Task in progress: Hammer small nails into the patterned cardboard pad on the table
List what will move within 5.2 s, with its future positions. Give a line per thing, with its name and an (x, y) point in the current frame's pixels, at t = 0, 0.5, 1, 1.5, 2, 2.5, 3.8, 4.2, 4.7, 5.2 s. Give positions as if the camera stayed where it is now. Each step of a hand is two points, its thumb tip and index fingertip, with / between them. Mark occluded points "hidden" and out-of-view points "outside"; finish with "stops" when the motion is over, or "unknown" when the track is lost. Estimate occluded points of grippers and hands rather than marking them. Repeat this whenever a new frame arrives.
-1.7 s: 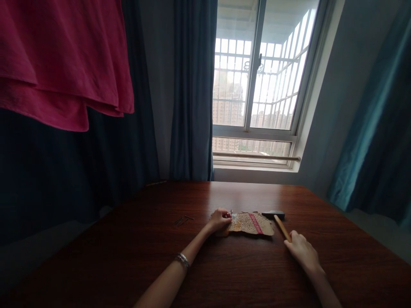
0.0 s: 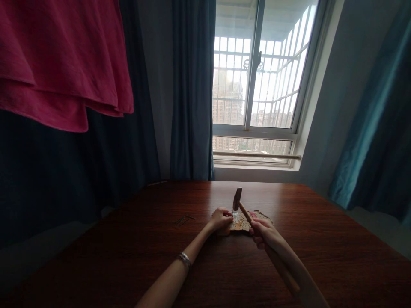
wooden-handled hammer: (252, 222) (251, 220) (251, 221) (251, 220) (253, 221) (252, 220) (253, 222) (257, 222) (255, 215) (241, 211)
right hand: (248, 220)/(249, 221) (247, 217)/(245, 217) (248, 215)/(245, 215) (247, 216)/(244, 216) (249, 216)/(246, 215) (248, 217)/(244, 215) (249, 218)/(247, 217) (253, 219)/(250, 215) (246, 217)/(250, 207) (235, 212)/(234, 204)

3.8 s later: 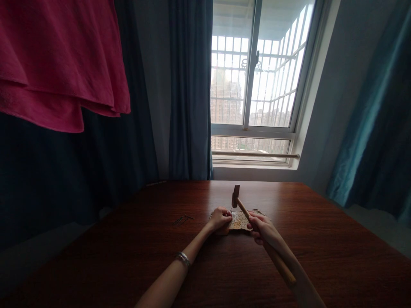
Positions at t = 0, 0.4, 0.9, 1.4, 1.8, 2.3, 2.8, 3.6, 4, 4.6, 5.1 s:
wooden-handled hammer: (251, 221) (254, 221) (253, 215) (240, 210) (240, 210) (239, 209) (239, 209) (244, 209) (256, 210) (256, 214) (257, 214)
right hand: (248, 217)/(245, 216) (252, 218)/(249, 214) (245, 216)/(249, 206) (233, 212)/(233, 203) (233, 210)/(234, 200) (233, 210)/(238, 196) (233, 211)/(236, 195) (237, 207)/(241, 197) (250, 209)/(252, 201) (250, 213)/(250, 206) (250, 214)/(250, 207)

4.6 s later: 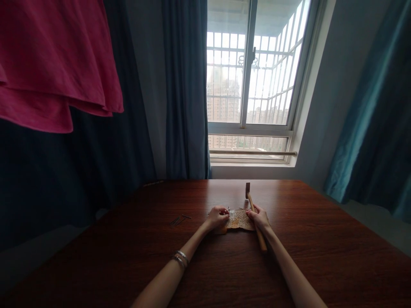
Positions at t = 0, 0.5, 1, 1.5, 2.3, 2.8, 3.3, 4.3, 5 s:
wooden-handled hammer: (254, 212) (254, 212) (255, 212) (257, 213) (244, 217) (244, 216) (243, 219) stops
right hand: (248, 212)/(248, 204) (248, 212)/(248, 205) (250, 213)/(249, 205) (249, 211)/(249, 208) (241, 211)/(238, 204) (241, 211)/(238, 203) (240, 213)/(237, 205) stops

